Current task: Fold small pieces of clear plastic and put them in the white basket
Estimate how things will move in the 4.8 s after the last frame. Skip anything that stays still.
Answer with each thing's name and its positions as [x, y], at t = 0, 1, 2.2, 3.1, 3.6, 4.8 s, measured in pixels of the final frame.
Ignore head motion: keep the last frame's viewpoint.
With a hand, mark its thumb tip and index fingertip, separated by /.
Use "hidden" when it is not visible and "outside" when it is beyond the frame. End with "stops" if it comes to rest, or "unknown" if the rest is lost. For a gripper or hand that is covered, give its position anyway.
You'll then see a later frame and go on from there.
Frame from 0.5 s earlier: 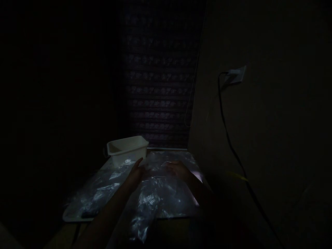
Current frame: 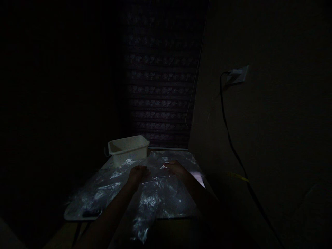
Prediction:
clear plastic sheet: [152, 190] [151, 189] [148, 180] [144, 192] stops
left hand: [148, 167]/[146, 168] [144, 169]/[140, 157] [139, 155]/[142, 154] [134, 166]/[136, 167] [130, 168]/[129, 166] [138, 168]/[138, 167]
right hand: [164, 164]/[163, 167] [164, 165]/[166, 159] [173, 149]/[171, 149] [160, 162]/[160, 168] [154, 163]/[153, 168] [159, 164]/[157, 166]

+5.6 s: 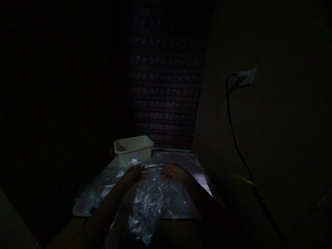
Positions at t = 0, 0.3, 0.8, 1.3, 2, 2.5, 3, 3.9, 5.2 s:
clear plastic sheet: [150, 192] [150, 194] [150, 192] [150, 192] [151, 192] [150, 192] [151, 190] [156, 178] [156, 177]
left hand: [146, 168]/[145, 167] [146, 168]/[146, 168] [144, 168]/[143, 171] [144, 171]/[142, 173] [142, 171]/[140, 166] [143, 173]/[142, 163] [146, 174]/[145, 162] [145, 170]/[142, 159] [142, 167]/[142, 167]
right hand: [164, 164]/[162, 168] [163, 166]/[161, 169] [165, 167]/[162, 171] [164, 168]/[163, 173] [165, 166]/[164, 170] [163, 169]/[161, 171] [163, 164]/[160, 166] [166, 166]/[166, 167] [170, 162]/[170, 165]

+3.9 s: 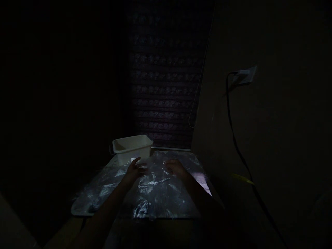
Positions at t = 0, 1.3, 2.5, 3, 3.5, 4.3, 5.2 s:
clear plastic sheet: [156, 177] [155, 176] [158, 172] [160, 172] [161, 172] [164, 160] [158, 168]
left hand: [144, 169]/[141, 158] [141, 166]/[141, 166] [147, 168]/[146, 163] [151, 171]/[147, 158] [151, 172]/[151, 160] [157, 167]/[159, 169] [150, 165]/[150, 169]
right hand: [165, 165]/[166, 166] [169, 162]/[170, 165] [168, 165]/[166, 160] [167, 163]/[168, 163] [168, 165]/[169, 163] [171, 154]/[170, 154] [168, 169]/[166, 169]

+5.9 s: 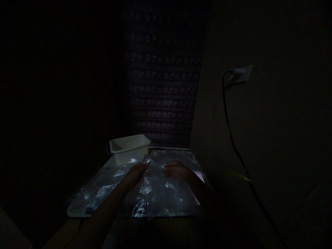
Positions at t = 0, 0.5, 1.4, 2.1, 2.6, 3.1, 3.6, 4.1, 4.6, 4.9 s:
clear plastic sheet: [156, 171] [156, 171] [157, 175] [160, 173] [160, 162] [159, 161] [157, 161] [156, 161] stops
left hand: [149, 166]/[150, 167] [148, 170]/[150, 167] [140, 184]/[151, 170] [148, 176]/[154, 174] [149, 160]/[149, 162] [148, 157]/[148, 158] [148, 157]/[146, 150] [145, 155]/[145, 154] stops
right hand: [166, 169]/[165, 168] [168, 167]/[165, 164] [170, 177]/[173, 181] [170, 171]/[174, 174] [174, 155]/[173, 156] [168, 155]/[167, 156] [167, 156]/[167, 158] [166, 159]/[166, 159] [165, 160]/[164, 151] [164, 160]/[164, 159]

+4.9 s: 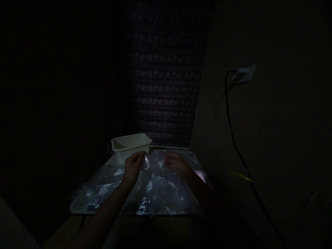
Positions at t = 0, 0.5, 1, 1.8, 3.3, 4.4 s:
clear plastic sheet: [155, 161] [157, 161] [159, 164] [160, 162] [161, 162] [162, 159]
left hand: [145, 154]/[145, 154] [155, 159]/[155, 154] [156, 162]/[155, 160] [157, 157]/[157, 165] [153, 160]/[156, 159] [162, 160]/[160, 159]
right hand: [165, 159]/[165, 158] [158, 165]/[158, 165] [163, 157]/[164, 162] [166, 151]/[167, 159] [166, 159]/[165, 157] [167, 151]/[167, 156]

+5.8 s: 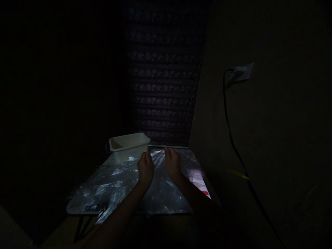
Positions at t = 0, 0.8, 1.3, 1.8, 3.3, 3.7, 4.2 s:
left hand: [148, 153]/[151, 161] [162, 157]/[159, 159] [163, 160]/[161, 166] [153, 152]/[155, 159] [150, 153]/[153, 159] [145, 152]/[149, 156] [145, 151]/[149, 157]
right hand: [166, 149]/[165, 155] [167, 149]/[166, 152] [168, 147]/[165, 153] [164, 148]/[164, 154] [162, 149]/[160, 155] [167, 147]/[161, 151] [158, 152]/[157, 152]

